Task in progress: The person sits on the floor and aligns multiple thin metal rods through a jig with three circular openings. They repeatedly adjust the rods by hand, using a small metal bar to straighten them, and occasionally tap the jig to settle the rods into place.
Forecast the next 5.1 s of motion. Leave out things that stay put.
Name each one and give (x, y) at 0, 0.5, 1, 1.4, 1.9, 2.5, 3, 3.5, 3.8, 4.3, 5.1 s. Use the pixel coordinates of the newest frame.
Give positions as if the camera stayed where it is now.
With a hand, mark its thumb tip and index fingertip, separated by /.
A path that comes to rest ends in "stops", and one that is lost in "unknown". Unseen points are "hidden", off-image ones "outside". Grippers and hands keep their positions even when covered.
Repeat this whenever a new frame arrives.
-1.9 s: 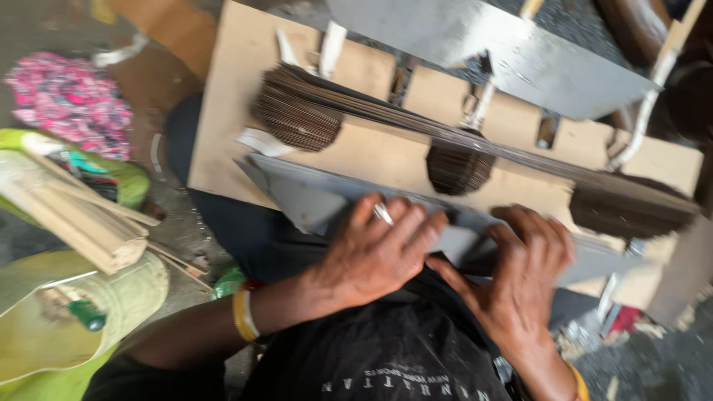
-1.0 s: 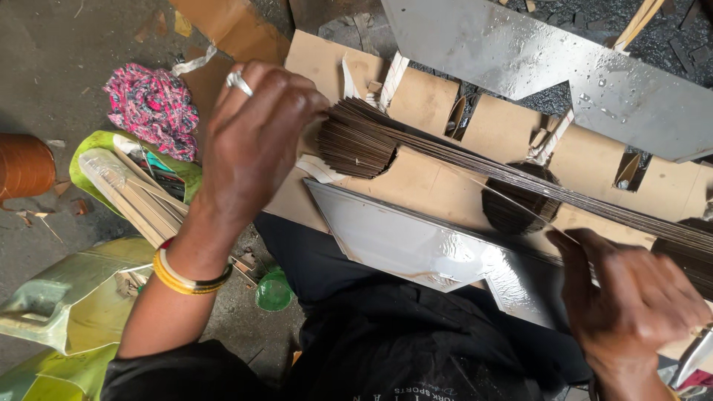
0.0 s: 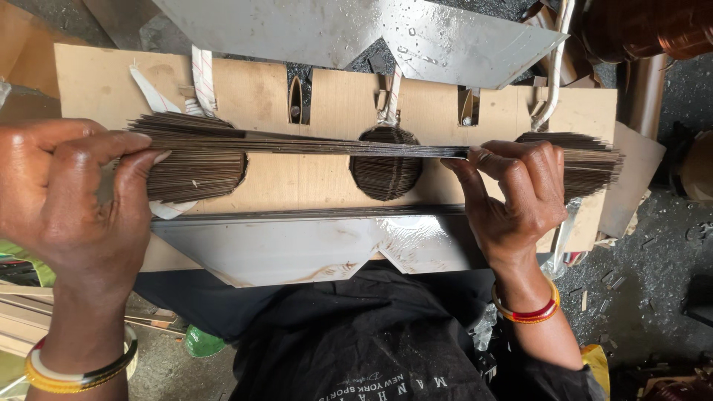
thin notched steel sheet: (377, 235) (377, 235) (377, 235) (377, 235) (377, 235) (377, 235) (377, 235) (377, 235) (374, 239) (380, 249) (440, 189)
left hand: (142, 162)/(131, 153) (145, 167)/(142, 158) (146, 166)/(144, 158) (154, 156)/(157, 154) (148, 158)/(165, 148) (182, 140)/(192, 144) (188, 149)/(193, 151) (365, 279)/(352, 213) (361, 272)/(351, 211) (349, 287)/(356, 260) (399, 194)/(427, 171)
right hand: (448, 157)/(476, 156) (470, 152)/(486, 163) (472, 164)/(484, 172) (469, 159)/(484, 166) (469, 158)/(480, 159) (482, 154)/(495, 169) (482, 156)/(484, 163) (401, 270)/(422, 214) (395, 268)/(418, 213) (399, 276)/(430, 262) (661, 171)/(660, 165)

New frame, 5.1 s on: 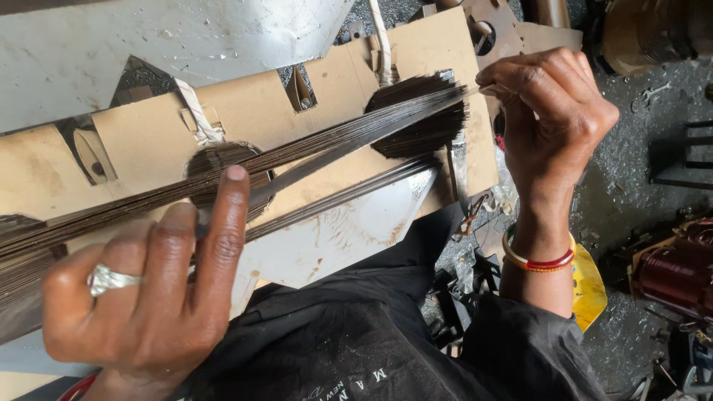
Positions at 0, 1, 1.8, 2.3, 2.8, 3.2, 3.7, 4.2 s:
thin notched steel sheet: (254, 197) (264, 180) (277, 175) (281, 174) (284, 170) (286, 176) (257, 174) (244, 176)
left hand: (213, 219)/(229, 185) (232, 192)/(253, 158) (247, 176)/(265, 144) (240, 191)/(249, 159) (260, 180)/(271, 144) (258, 182)/(280, 152) (229, 175)/(222, 165) (190, 171)/(192, 188)
right hand: (497, 83)/(491, 78) (509, 88)/(496, 81) (514, 67)/(519, 57) (464, 109)/(471, 97) (465, 108)/(470, 111) (462, 105)/(467, 111) (515, 74)/(516, 72) (487, 86)/(482, 85)

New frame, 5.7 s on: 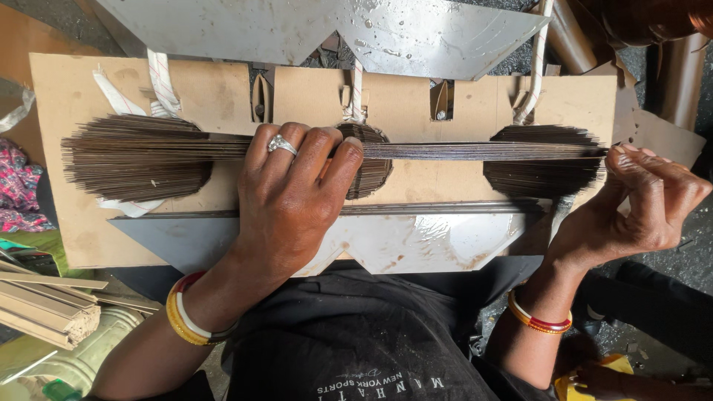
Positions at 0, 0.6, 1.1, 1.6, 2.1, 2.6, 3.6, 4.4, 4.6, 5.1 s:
left hand: (342, 155)/(348, 147) (341, 151)/(344, 151) (336, 146)/(335, 149) (331, 155)/(333, 68) (323, 157)/(328, 83) (351, 258)/(345, 195) (327, 275)/(310, 204) (326, 272)/(310, 207) (328, 276)/(310, 206) (330, 269)/(307, 206)
right hand: (613, 159)/(607, 164) (612, 160)/(606, 161) (615, 152)/(611, 159) (462, 174)/(423, 131) (455, 149)/(394, 145) (392, 227)/(410, 170) (366, 266)/(369, 209) (363, 263)/(374, 206) (367, 265)/(377, 207) (359, 274)/(371, 209)

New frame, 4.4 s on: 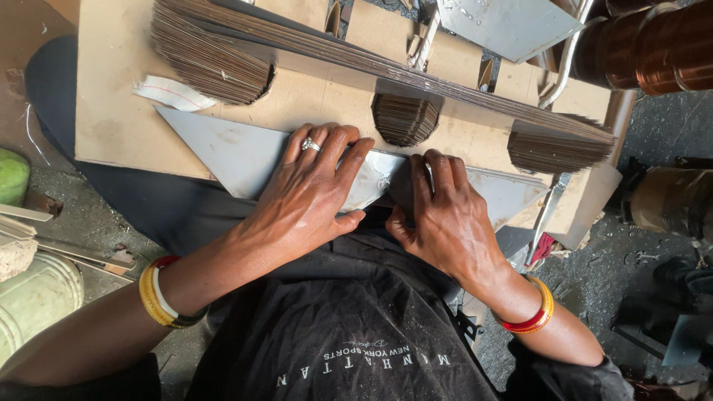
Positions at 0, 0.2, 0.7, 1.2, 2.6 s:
thin notched steel sheet: (384, 176) (384, 176) (384, 176) (403, 170) (402, 83)
left hand: (359, 217)/(366, 144) (362, 221)/(368, 142) (371, 211)/(371, 138) (384, 194)/(405, 173) outside
right hand: (397, 212)/(422, 157) (401, 215)/(423, 159) (403, 218)/(428, 155) (432, 202)/(451, 187) (442, 107)/(463, 82)

